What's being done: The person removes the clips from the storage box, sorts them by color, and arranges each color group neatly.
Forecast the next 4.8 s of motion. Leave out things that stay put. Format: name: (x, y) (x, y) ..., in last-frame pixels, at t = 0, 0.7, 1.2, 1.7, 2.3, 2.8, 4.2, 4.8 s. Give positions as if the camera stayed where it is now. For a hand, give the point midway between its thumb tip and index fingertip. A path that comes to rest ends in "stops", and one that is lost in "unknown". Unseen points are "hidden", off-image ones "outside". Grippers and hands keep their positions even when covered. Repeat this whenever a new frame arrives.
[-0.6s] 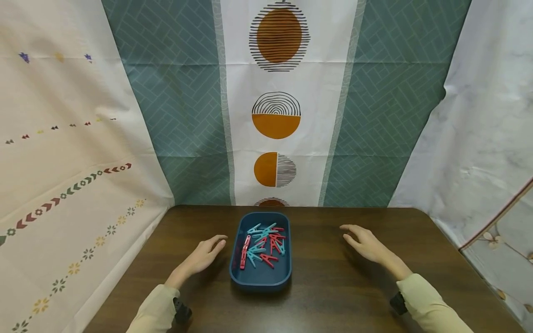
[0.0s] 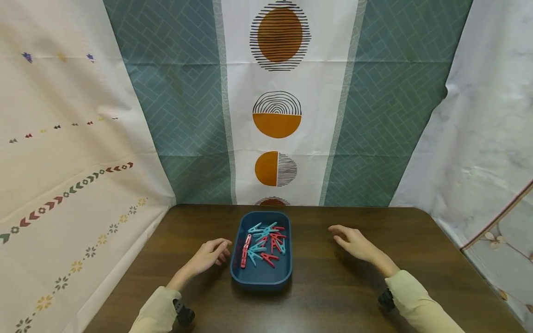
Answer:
right hand: (330, 234) (315, 236) (304, 234) (295, 234) (282, 234) (274, 241) (269, 264) (267, 252)

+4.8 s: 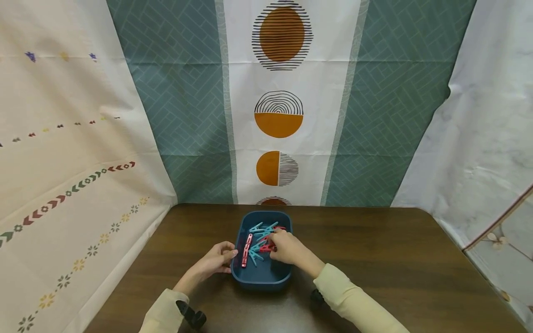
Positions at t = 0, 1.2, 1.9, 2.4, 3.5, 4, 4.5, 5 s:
red clothespin: (266, 248) (286, 226) (303, 226) (310, 230) (321, 237) (322, 236) hidden hidden
right hand: (268, 251) (287, 232) (303, 231) (310, 235) (320, 245) (319, 244) (322, 239) (313, 229)

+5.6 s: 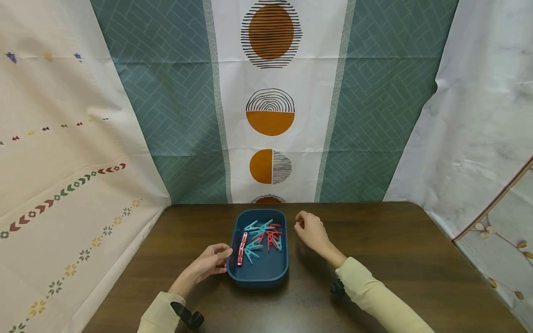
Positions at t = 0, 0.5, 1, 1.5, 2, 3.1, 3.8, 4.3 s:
right hand: (294, 223) (284, 225) (272, 228) (265, 231) (264, 244) (265, 246) stops

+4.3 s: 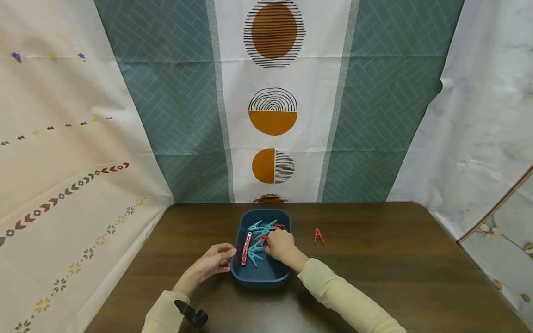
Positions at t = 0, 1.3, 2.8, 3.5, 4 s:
red clothespin: (266, 240) (295, 219) (329, 230) (328, 233) (330, 235)
right hand: (268, 249) (294, 226) (328, 238) (328, 241) (330, 236)

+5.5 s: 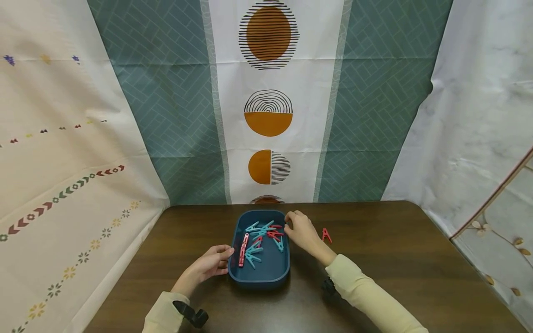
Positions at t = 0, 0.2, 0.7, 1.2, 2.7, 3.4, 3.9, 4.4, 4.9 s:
red clothespin: (275, 235) (275, 235) (275, 235) (272, 234) (272, 227) (283, 222) (295, 224) (310, 223) (322, 226)
right hand: (283, 225) (279, 225) (274, 232) (275, 237) (274, 232) (284, 227) (296, 228) (310, 227) (322, 230)

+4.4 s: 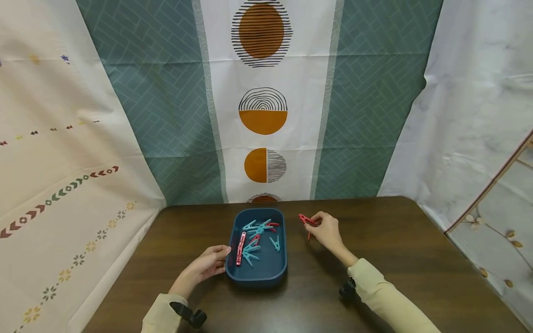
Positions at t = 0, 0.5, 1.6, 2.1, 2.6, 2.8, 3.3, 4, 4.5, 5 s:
red clothespin: (306, 220) (319, 223) (333, 230) stops
right hand: (306, 225) (318, 228) (334, 239) (334, 235) (325, 226) (316, 224) (300, 224) (277, 224) (271, 224) (268, 226)

